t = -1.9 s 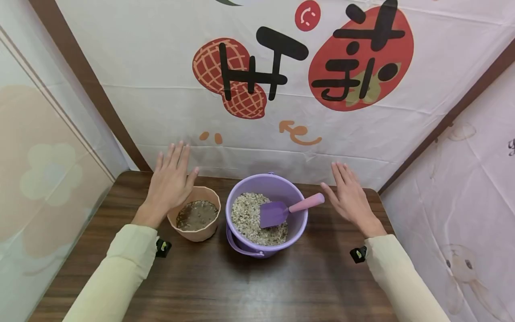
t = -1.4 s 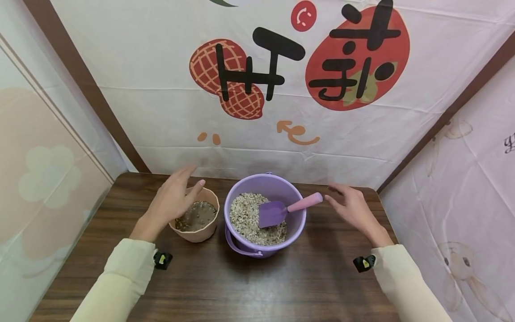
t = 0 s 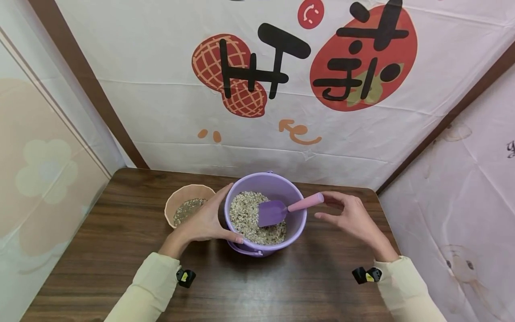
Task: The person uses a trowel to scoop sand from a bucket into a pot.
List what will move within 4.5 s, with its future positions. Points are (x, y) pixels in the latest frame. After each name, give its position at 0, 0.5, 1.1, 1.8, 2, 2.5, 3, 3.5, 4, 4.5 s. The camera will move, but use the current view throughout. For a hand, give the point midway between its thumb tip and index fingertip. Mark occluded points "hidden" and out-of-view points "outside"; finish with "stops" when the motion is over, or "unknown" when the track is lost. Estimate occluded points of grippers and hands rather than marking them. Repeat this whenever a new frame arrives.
purple trowel with pink handle: (286, 209) (286, 209) (286, 209) (287, 209) (288, 210) (285, 204) (277, 208) (274, 209) (273, 209) (269, 210)
right hand: (307, 205) (299, 201) (292, 204) (290, 207) (291, 207) (290, 203) (282, 205) (280, 207) (279, 206) (275, 207)

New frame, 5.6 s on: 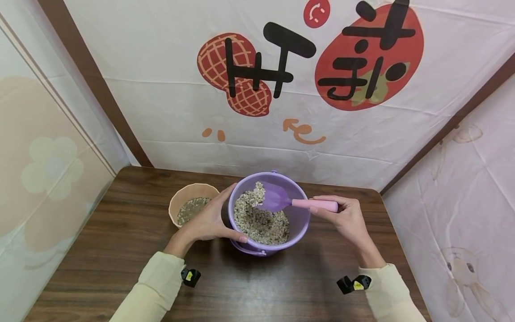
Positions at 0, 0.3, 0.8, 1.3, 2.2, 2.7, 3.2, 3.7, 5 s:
purple trowel with pink handle: (291, 202) (294, 203) (296, 204) (295, 203) (271, 198) (239, 193) (222, 191) (212, 191) (230, 187)
left hand: (233, 209) (232, 209) (207, 200) (180, 202) (178, 207) stops
right hand: (301, 204) (305, 205) (307, 206) (306, 206) (282, 200) (248, 193) (225, 187) (212, 187) (234, 187)

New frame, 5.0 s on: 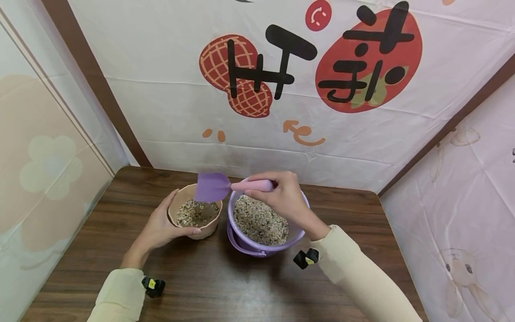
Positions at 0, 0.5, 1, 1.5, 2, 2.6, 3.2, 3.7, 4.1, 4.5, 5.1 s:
purple trowel with pink handle: (231, 187) (263, 186) (288, 195) (297, 204) (299, 204) (300, 210) (295, 216) (286, 218) (281, 216) (277, 214) (275, 213)
right hand: (235, 187) (274, 189) (298, 198) (307, 206) (308, 207) (309, 212) (299, 216) (289, 216) (283, 215) (282, 213) (281, 211)

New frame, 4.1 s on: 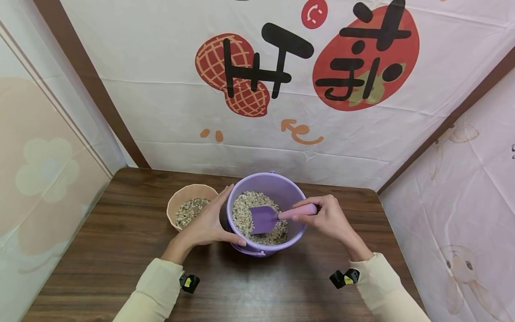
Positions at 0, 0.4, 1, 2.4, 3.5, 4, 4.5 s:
purple trowel with pink handle: (279, 216) (276, 214) (273, 212) (273, 210) (292, 206) stops
right hand: (282, 214) (281, 212) (279, 210) (279, 209) (301, 207) stops

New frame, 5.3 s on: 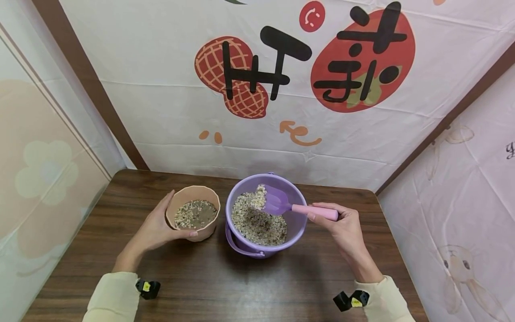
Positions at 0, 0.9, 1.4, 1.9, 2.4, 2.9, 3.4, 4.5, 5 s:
purple trowel with pink handle: (291, 207) (257, 195) (234, 191) (224, 189) (221, 189) (222, 188) (224, 186) (226, 187) (244, 186)
right hand: (300, 209) (264, 196) (239, 189) (226, 186) (221, 186) (219, 186) (222, 187) (225, 188) (249, 187)

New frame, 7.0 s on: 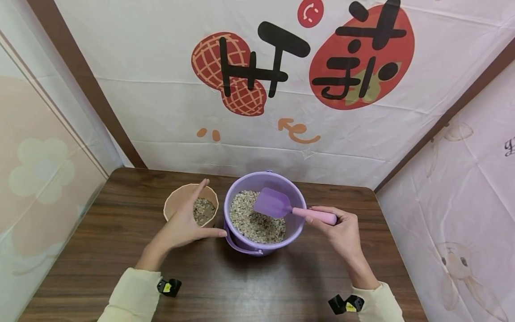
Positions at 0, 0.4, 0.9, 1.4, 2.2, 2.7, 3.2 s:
purple trowel with pink handle: (291, 210) (293, 211) (291, 213) (283, 215) (277, 208) (271, 209) (270, 212)
left hand: (206, 205) (223, 211) (229, 213) (230, 213) unknown
right hand: (299, 213) (300, 213) (296, 214) (284, 216) (279, 207) (273, 209) (273, 211)

